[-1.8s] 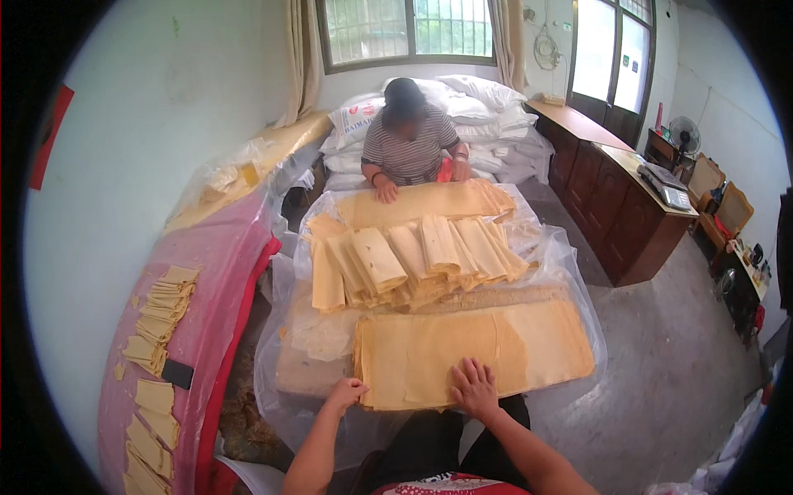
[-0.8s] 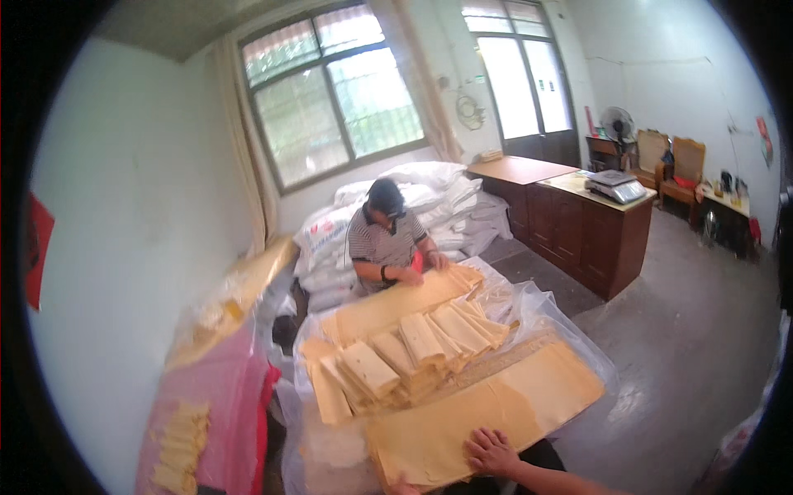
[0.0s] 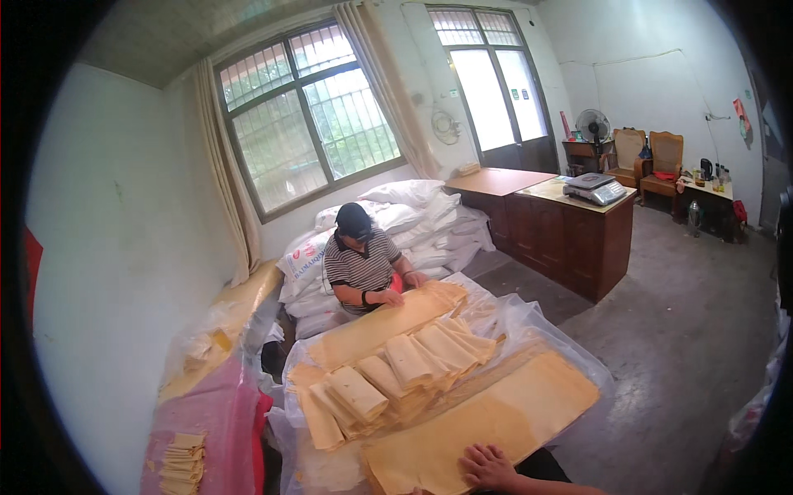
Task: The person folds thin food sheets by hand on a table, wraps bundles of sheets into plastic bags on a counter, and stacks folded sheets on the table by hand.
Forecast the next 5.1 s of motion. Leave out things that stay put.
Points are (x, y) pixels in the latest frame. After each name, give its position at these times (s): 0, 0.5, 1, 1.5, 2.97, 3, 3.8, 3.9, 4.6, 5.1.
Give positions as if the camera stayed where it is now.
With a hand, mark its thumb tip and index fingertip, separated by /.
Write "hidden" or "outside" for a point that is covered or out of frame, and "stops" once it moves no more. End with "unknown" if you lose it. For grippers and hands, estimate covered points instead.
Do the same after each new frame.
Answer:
left hand: (414, 494)/(408, 488) outside/(435, 491) (425, 493)/(425, 486) outside/(432, 490) outside/(429, 491) outside/(428, 491) outside/(430, 494) outside/(431, 494) outside/(429, 493) (422, 492)/(428, 487)

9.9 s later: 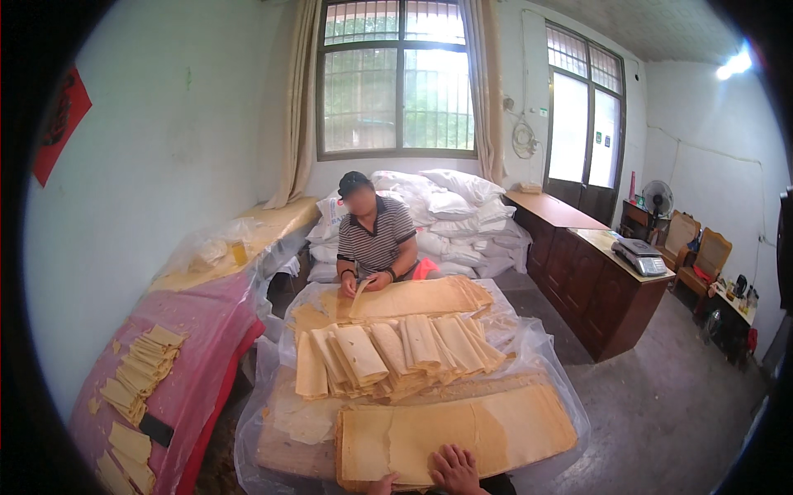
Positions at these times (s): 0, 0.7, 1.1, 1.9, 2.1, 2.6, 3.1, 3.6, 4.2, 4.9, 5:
left hand: (393, 474)/(398, 471) (395, 474)/(401, 471) (401, 464)/(402, 462) (397, 468)/(384, 450) (396, 462)/(382, 445) (394, 456)/(378, 438) (394, 450)/(378, 433) (392, 444)/(375, 426) stops
right hand: (434, 473)/(436, 455) (435, 476)/(436, 456) (415, 486)/(423, 468) (425, 472)/(421, 464) (425, 471)/(422, 463) (419, 478)/(420, 471) (413, 475)/(415, 472) (416, 468)/(421, 465) (420, 461)/(434, 468) (428, 458)/(433, 465) (425, 461)/(432, 460)

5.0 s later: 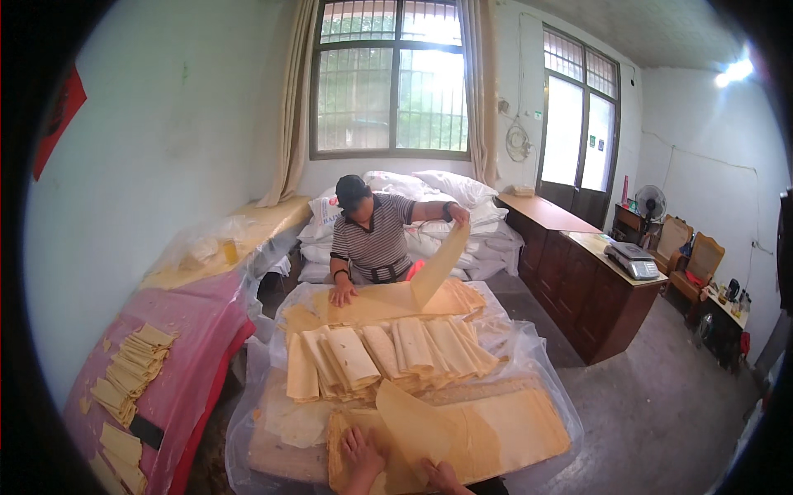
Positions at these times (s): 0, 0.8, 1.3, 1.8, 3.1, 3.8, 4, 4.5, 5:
right hand: (418, 464)/(425, 464) (419, 466)/(423, 461) (420, 465)/(424, 470) (418, 470)/(421, 461) (419, 466)/(422, 466) (410, 483)/(410, 464) (410, 483)/(410, 463) (404, 493)/(412, 463) (411, 475)/(416, 465)

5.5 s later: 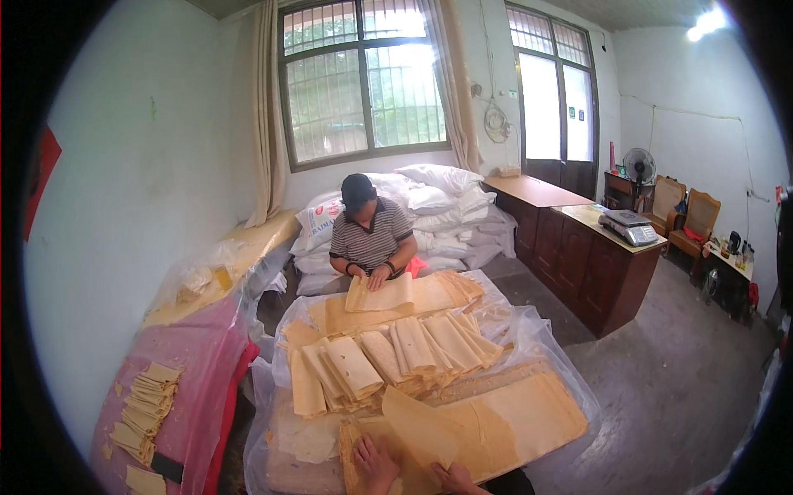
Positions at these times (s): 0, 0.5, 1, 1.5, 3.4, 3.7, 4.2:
right hand: (428, 477)/(432, 465) (429, 475)/(434, 462) (429, 483)/(431, 465) (427, 489)/(431, 462) outside/(429, 463) stops

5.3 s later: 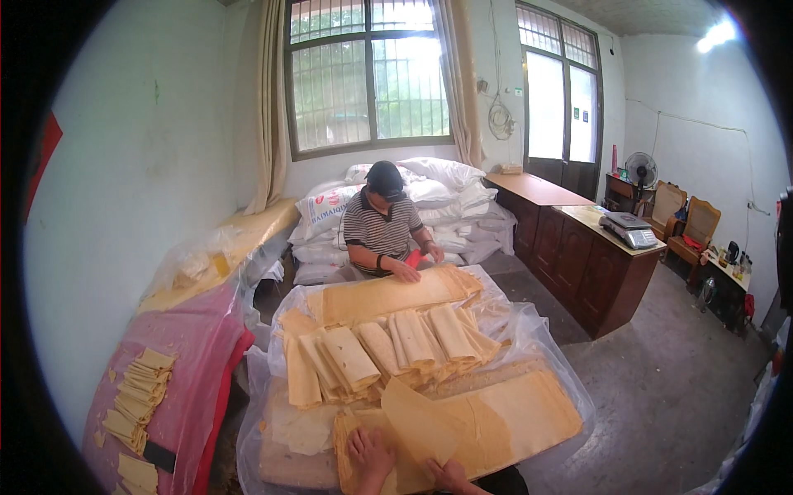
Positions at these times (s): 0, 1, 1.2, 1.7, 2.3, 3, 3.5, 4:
right hand: (424, 487)/(424, 457) (427, 465)/(429, 460) (427, 466)/(430, 461) (427, 468)/(431, 464) (425, 476)/(426, 460) (428, 465)/(432, 460) stops

